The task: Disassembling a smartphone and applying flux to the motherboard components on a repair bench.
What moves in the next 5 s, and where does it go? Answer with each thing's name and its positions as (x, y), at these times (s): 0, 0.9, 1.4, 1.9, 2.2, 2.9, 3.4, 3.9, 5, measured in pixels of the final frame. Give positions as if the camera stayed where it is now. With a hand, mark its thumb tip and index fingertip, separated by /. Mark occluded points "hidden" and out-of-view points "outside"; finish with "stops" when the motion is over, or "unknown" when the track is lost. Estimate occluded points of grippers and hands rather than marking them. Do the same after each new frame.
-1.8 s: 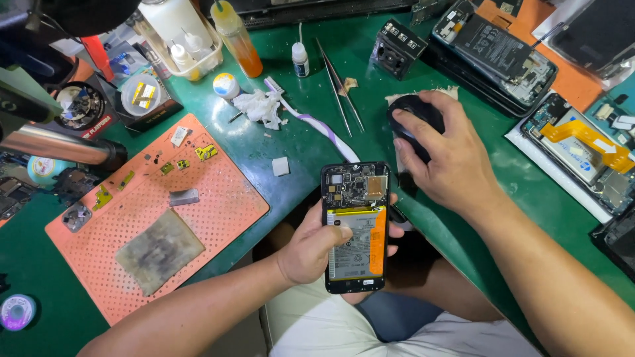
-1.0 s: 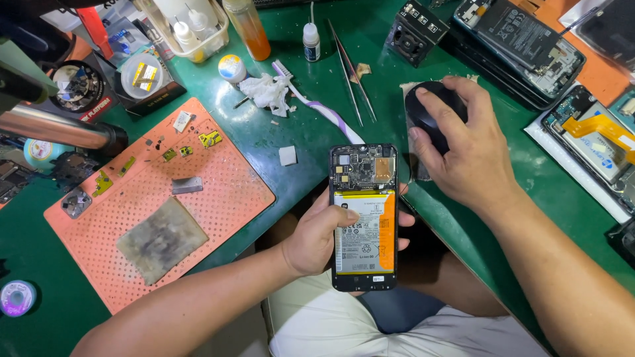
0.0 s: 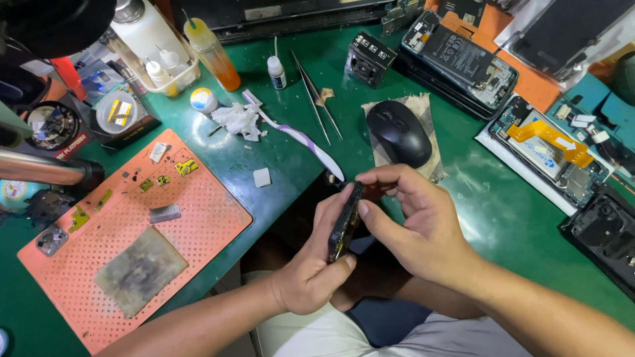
opened smartphone with orange-striped battery: (344, 223) (341, 229) (352, 241) (340, 234) (335, 252) (373, 301) (352, 315) (378, 292) (556, 286)
phone motherboard with copper shield: (339, 199) (344, 213) (340, 214) (337, 216) (335, 217) (390, 259) (379, 276) (396, 247) (571, 246)
metal tweezers: (316, 97) (316, 97) (316, 97) (316, 97) (316, 97) (316, 97) (297, 81) hidden outside
left hand: (347, 259)/(348, 189) (342, 258)/(348, 189) (343, 277)/(352, 203) (342, 266)/(348, 200) (341, 261)/(359, 228) (375, 305)/(401, 280) (348, 321)/(392, 296) (387, 280)/(404, 258) (571, 278)/(568, 250)
right hand: (363, 206)/(361, 179) (361, 211)/(368, 187) (369, 225)/(368, 198) (359, 227)/(361, 194) (455, 266)/(448, 222) (594, 286)/(599, 263) (328, 117)/(320, 126) (617, 270)/(629, 269) outside

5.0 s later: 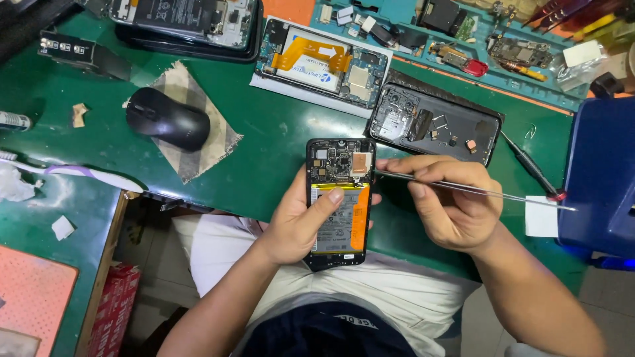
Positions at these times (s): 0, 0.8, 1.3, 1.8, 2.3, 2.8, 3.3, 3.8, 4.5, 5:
opened smartphone with orange-striped battery: (339, 205) (343, 203) (340, 205) (349, 187) (331, 201) (334, 198) (346, 140) (413, 119) (410, 113) (410, 113)
phone motherboard with copper shield: (341, 162) (341, 158) (337, 165) (367, 177) (368, 173) (378, 169) (612, 59) (512, 81) (346, 194) (141, 315)
metal tweezers: (474, 190) (438, 217) (493, 155) hidden hidden hidden outside hidden hidden hidden
left hand: (340, 195)/(349, 164) (343, 194)/(349, 163) (336, 202)/(343, 170) (354, 215)/(377, 160) (354, 214)/(357, 165) (361, 200)/(345, 140) (374, 187)/(381, 99) (442, 158)/(454, 94) (340, 228)/(312, 157) (158, 335)/(96, 295)
right hand: (417, 188)/(420, 177) (399, 194)/(394, 186) (448, 173)/(450, 157) (386, 179)/(399, 157) (401, 183)/(407, 176) (407, 178)/(413, 171) outside (559, 91)/(558, 85) (410, 172)/(410, 151) (367, 189)/(371, 178)

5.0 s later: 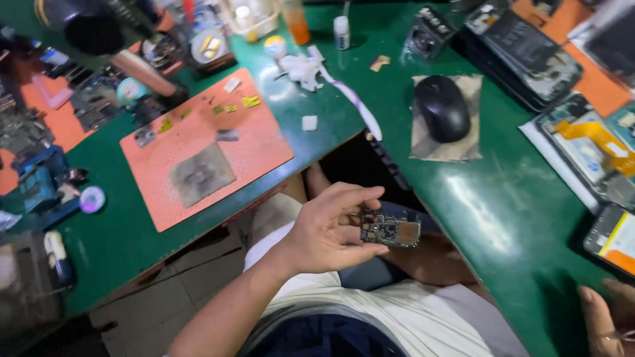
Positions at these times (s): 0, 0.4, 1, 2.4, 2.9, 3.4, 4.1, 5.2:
phone motherboard with copper shield: (391, 229) (194, 188) (184, 168) (182, 171) (178, 171) (174, 171) stops
metal tweezers: hidden hidden (258, 185) (277, 113) stops
small white needle-tip bottle: (341, 32) (341, 32) (341, 32) (341, 32) (287, 131) (229, 187) (231, 193) (223, 192)
left hand: (382, 251)/(379, 193) (206, 207)/(177, 159) (176, 192)/(178, 137) (176, 194)/(172, 136) (176, 187)/(168, 131) (174, 191)/(164, 129) (174, 188)/(162, 130) (171, 185)/(168, 133)
right hand: (518, 274)/(530, 268) (307, 262)/(293, 255) (240, 197)/(236, 173) (335, 50)/(354, 19) (277, 137)/(289, 121) (229, 196)/(225, 176) (233, 203)/(229, 180) (224, 201)/(219, 181)

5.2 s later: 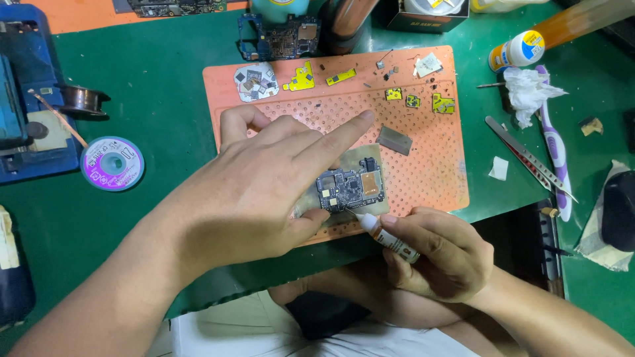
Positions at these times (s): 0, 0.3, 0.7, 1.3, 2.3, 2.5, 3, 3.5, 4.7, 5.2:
small white needle-tip bottle: (390, 239) (390, 240) (388, 237) (389, 239) (385, 239) (391, 240) (389, 239) (396, 240) (516, 178) (510, 161)
left hand: (324, 209)/(369, 126) (331, 215)/(367, 121) (322, 212)/(364, 121) (332, 215)/(373, 122) (329, 211)/(376, 124) (326, 214)/(372, 119) (340, 217)/(365, 119) (323, 219)/(372, 124) (316, 220)/(358, 117) (319, 220)/(361, 116)
right hand: (390, 254)/(392, 222) (389, 259)/(392, 222) (388, 254)/(390, 221) (389, 254)/(391, 220) (386, 255)/(388, 221) (391, 255)/(390, 219) (389, 253)/(389, 220) (401, 253)/(395, 225) (504, 187)/(524, 163) (504, 176)/(513, 157)

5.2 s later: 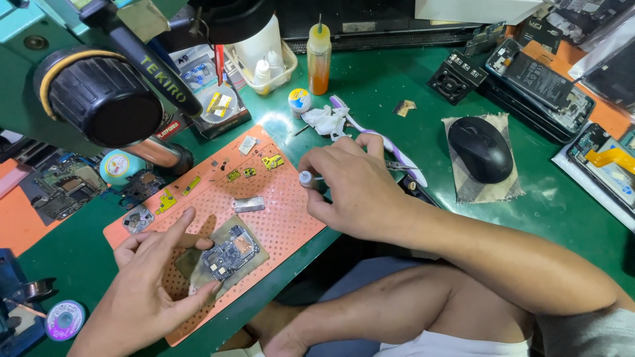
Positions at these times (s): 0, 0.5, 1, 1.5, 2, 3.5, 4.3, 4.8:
small white needle-tip bottle: (310, 180) (308, 176) (309, 173) (321, 173) (329, 164) (325, 157) stops
right hand: (313, 192)/(308, 178) (311, 186)/(310, 174) (310, 182)/(310, 171) (308, 189)/(301, 141) (343, 169)/(339, 146) (367, 322)/(315, 330) (466, 167)/(480, 132) (473, 159)/(479, 128)

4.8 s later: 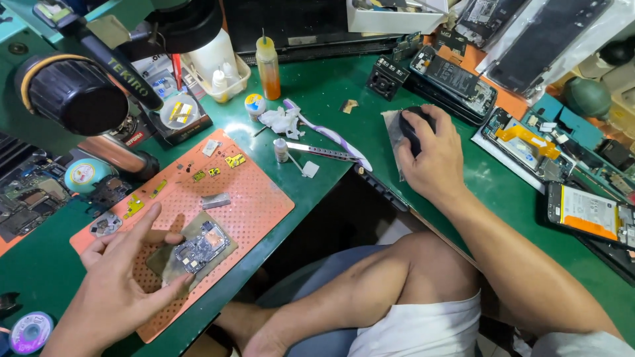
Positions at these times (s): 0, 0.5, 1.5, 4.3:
phone motherboard with copper shield: (201, 247) (202, 249) (201, 248) (168, 261)
left hand: (185, 283)/(160, 204) (186, 284)/(162, 209) (186, 282)/(160, 206) (151, 290)/(144, 219)
right hand: (405, 142)/(405, 115) (403, 144)/(402, 118) (400, 144)/(410, 107) (410, 143)/(428, 137)

